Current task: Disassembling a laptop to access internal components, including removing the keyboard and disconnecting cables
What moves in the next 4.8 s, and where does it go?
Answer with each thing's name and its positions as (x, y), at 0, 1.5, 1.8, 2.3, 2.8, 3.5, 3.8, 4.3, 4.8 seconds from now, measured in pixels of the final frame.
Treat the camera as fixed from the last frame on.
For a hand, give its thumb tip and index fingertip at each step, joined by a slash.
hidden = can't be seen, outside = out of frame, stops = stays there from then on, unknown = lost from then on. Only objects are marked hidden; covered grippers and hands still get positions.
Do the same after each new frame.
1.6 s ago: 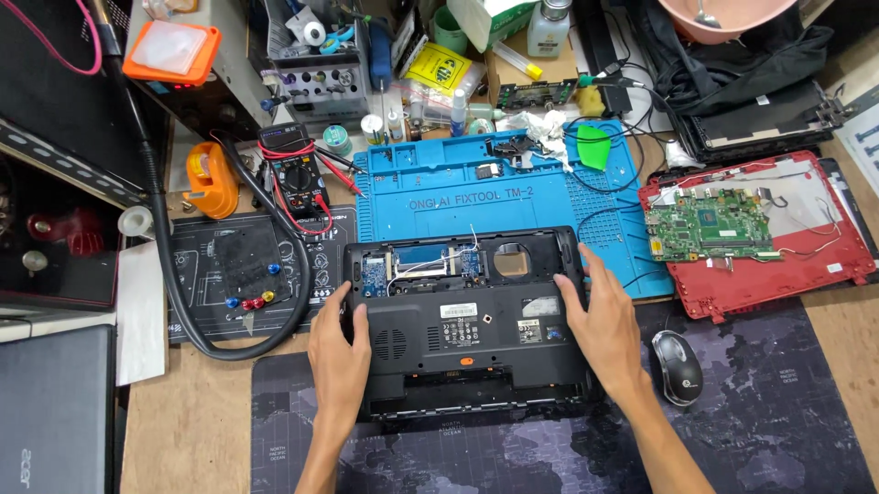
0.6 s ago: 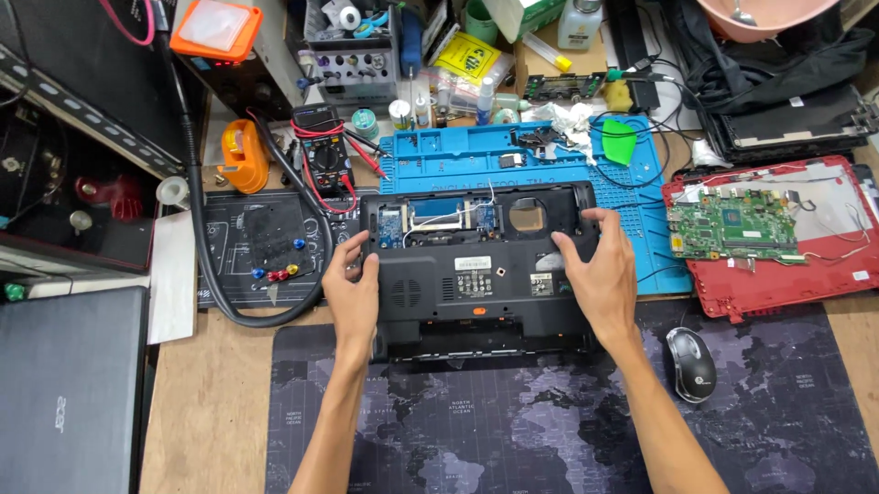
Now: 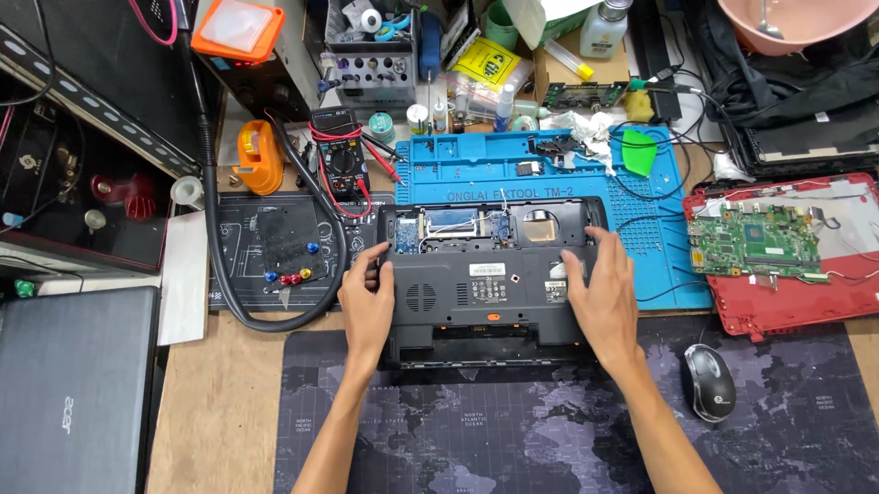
dark metal tweezers: hidden hidden hidden hidden (392, 67) (428, 118) (482, 202) (475, 199) (457, 213)
slim metal hand tool: hidden hidden (392, 71) (444, 86) hidden hidden hidden hidden hidden
thin white and black antenna wires: (456, 226) (456, 226) (456, 226) (456, 226) (456, 226) (456, 226) (456, 226) (456, 226) (439, 233)
left hand: (386, 269)/(389, 248) (387, 209)/(399, 200) (387, 209)/(400, 202) (390, 208)/(402, 201) (388, 209)/(399, 201) (388, 207)/(400, 200) (395, 214)/(404, 201) (423, 257)/(420, 230) (423, 258)/(416, 241)
right hand: (566, 255)/(585, 231) (386, 71)/(384, 64) (393, 77)/(387, 68) (446, 90)/(448, 81) (389, 76)/(385, 67) (419, 112)/(426, 66) (483, 181)/(472, 170) (467, 209)/(458, 199) (455, 219)/(451, 206)

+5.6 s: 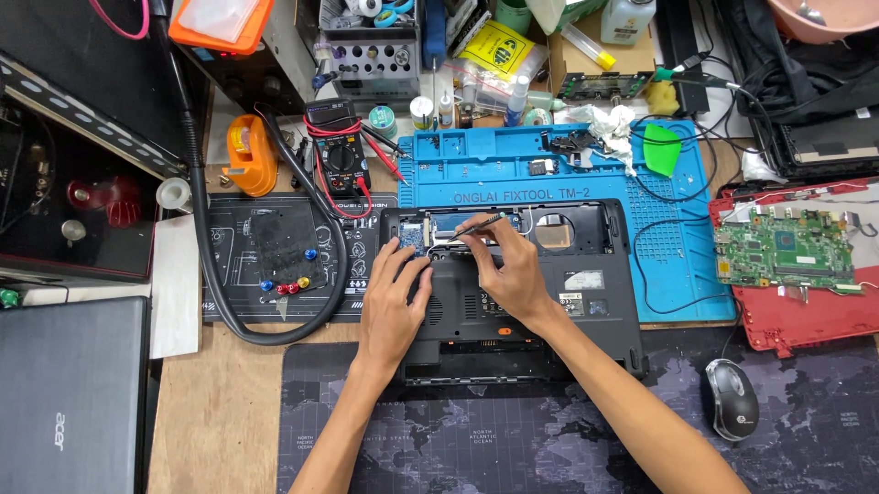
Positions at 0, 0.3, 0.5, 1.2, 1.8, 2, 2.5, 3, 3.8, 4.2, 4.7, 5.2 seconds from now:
dark metal tweezers: (468, 231) (464, 240) (463, 240) (466, 233) (488, 231) (486, 236) (486, 235) (483, 222) (532, 232) (523, 239) (531, 235) (533, 230)
thin white and black antenna wires: (445, 243) (442, 248) (441, 250) (445, 247) (463, 254) (464, 255) (462, 251) (463, 247) (491, 247) (488, 249) (491, 247) (495, 247)
left hand: (429, 270)/(427, 261) (427, 269)/(426, 257) (426, 268)/(425, 254) (422, 268)/(430, 250) (425, 269)/(441, 252) (426, 271)/(442, 253) (426, 270)/(446, 253) (431, 268)/(446, 254) (463, 258)/(475, 239) (465, 263)/(469, 247) (461, 265)/(473, 251) (464, 266)/(476, 255)
right hand: (467, 236)/(466, 227) (459, 245)/(456, 236) (460, 245)/(454, 237) (459, 242)/(455, 232) (480, 238)/(484, 225) (479, 245)/(482, 232) (480, 243)/(483, 232) (475, 227)/(480, 217) (523, 240)/(525, 227) (517, 246)/(519, 234) (519, 241)/(521, 231) (519, 236)/(523, 225)

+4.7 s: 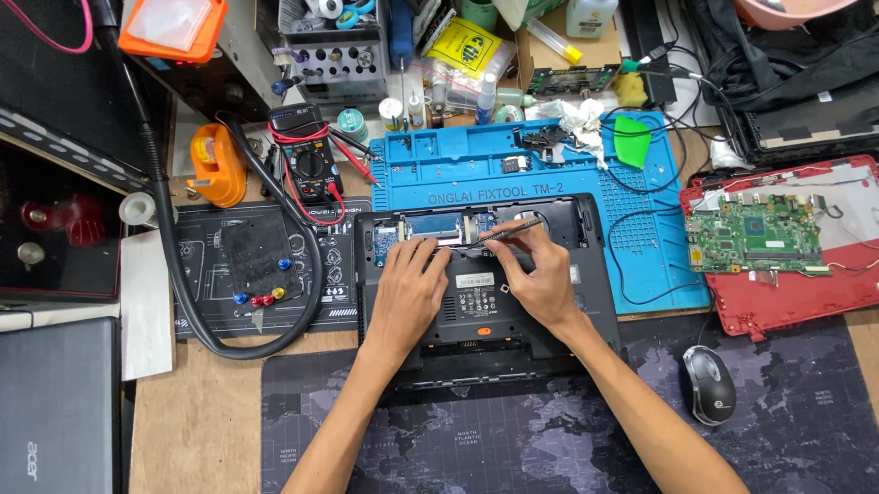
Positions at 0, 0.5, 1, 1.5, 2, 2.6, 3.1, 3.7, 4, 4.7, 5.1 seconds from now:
dark metal tweezers: (504, 233) (506, 228) (500, 233) (495, 238) (496, 236) (561, 212) (555, 211) (540, 216) (536, 216) (534, 216) (527, 218)
thin white and black antenna wires: (467, 247) (471, 247) (470, 242) (469, 243) (469, 243) (499, 241) (500, 232) (495, 233) stops
left hand: (438, 266)/(449, 252) (442, 267)/(452, 255) (441, 266)/(453, 255) (437, 264)/(450, 253) (438, 262)/(455, 252) (453, 260)/(473, 251) (456, 261)/(477, 250) (454, 262)/(475, 255) (455, 255)/(476, 251) stops
right hand: (493, 240)/(494, 230) (492, 235)/(496, 224) (490, 237)/(490, 231) (488, 243)/(481, 235) (490, 240)/(487, 233) (547, 217)/(554, 213) (533, 217)/(542, 212) (520, 220)/(526, 212) (518, 221)/(523, 213) stops

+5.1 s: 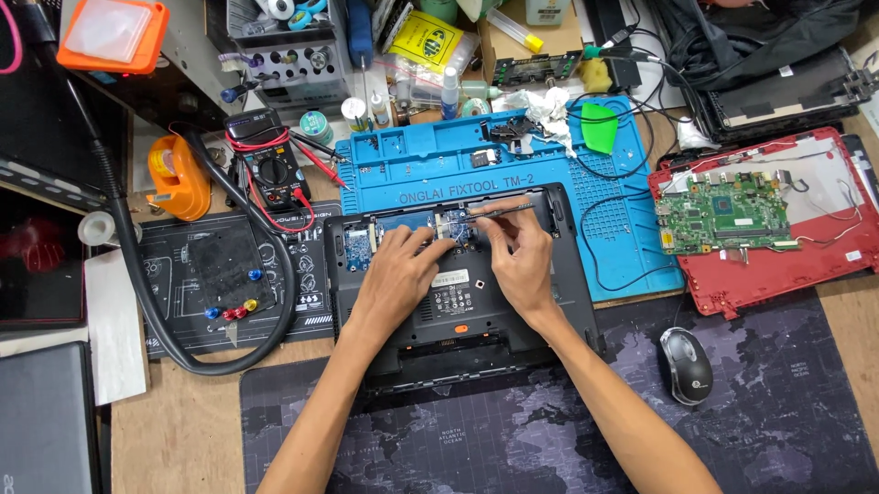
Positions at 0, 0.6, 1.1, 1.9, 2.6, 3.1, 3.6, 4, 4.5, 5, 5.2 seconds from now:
dark metal tweezers: (494, 213) (505, 211) (508, 205) (538, 204) (544, 207) (541, 204) (523, 207) (511, 208) (507, 207) stops
right hand: (485, 216)/(486, 211) (485, 215)/(486, 213) (495, 216)/(495, 207) (520, 208)/(528, 202) (532, 212)/(535, 208) (526, 206)/(535, 200) (506, 210)/(510, 207) (496, 211)/(498, 206) (495, 212)/(497, 206) stops

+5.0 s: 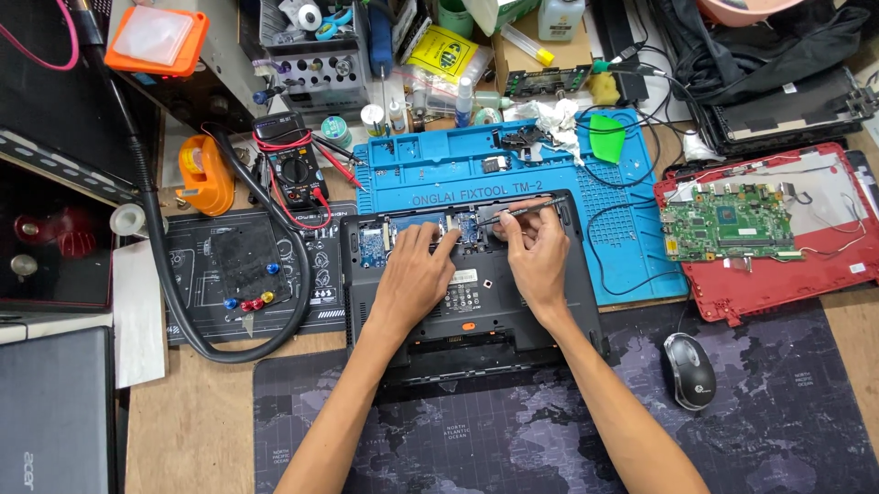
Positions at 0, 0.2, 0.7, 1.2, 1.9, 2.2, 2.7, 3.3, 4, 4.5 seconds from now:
dark metal tweezers: (516, 213) (513, 213) (521, 211) (517, 211) (522, 212) (517, 213) (519, 211) (521, 210) (518, 193) (530, 216)
left hand: (441, 257)/(456, 235) (443, 258)/(462, 237) (447, 258)/(470, 242) (448, 248)/(463, 230) (457, 225)/(461, 224) (457, 229)/(461, 226) (462, 232)/(463, 230) (463, 231)/(469, 231) (390, 237)/(399, 219) (359, 228)/(363, 205)
right hand: (506, 216)/(509, 211) (502, 218)/(505, 212) (505, 215)/(506, 209) (505, 215)/(509, 210) (510, 217)/(513, 211) (503, 217)/(506, 212) (504, 215)/(507, 210) (510, 216)/(514, 209) (519, 216)/(533, 177) (520, 210)/(521, 198)

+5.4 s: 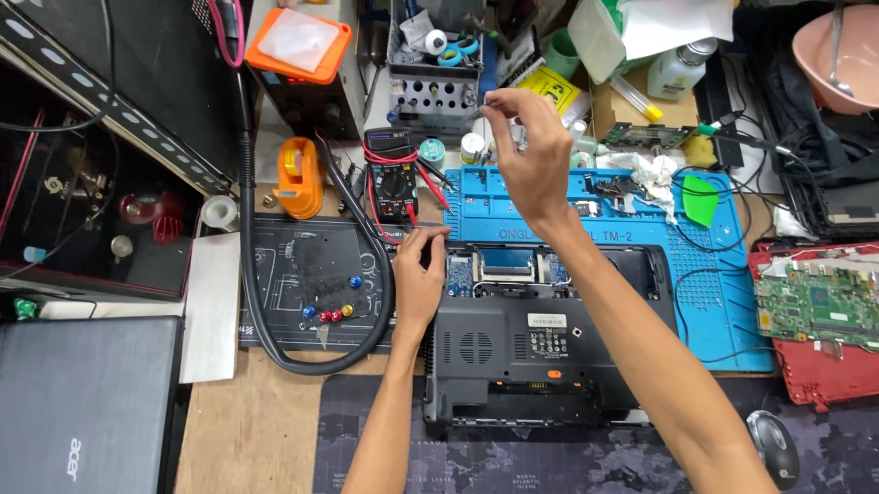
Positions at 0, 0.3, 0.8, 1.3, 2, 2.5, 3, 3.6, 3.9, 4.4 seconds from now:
black laptop with open underside: (549, 336) (549, 336) (549, 336) (549, 336) (553, 336) (547, 339) (532, 357) (240, 475) (146, 492) (78, 490)
dark metal tweezers: (483, 111) (466, 105) hidden hidden hidden hidden hidden hidden hidden hidden
left hand: (438, 237)/(453, 232) (437, 238)/(452, 232) (437, 237)/(452, 232) (439, 237)/(453, 232) (481, 359)/(443, 307) (473, 298)/(447, 294) (416, 360)/(415, 371) outside outside outside
right hand: (484, 109)/(488, 100) (465, 111)/(466, 99) (447, 99)/(455, 97) (519, 237)/(525, 247) (655, 361)/(682, 328) (666, 364)/(684, 345) (659, 367)/(666, 347) (301, 392)/(315, 349) (167, 387)/(201, 338) (112, 360)/(114, 338)

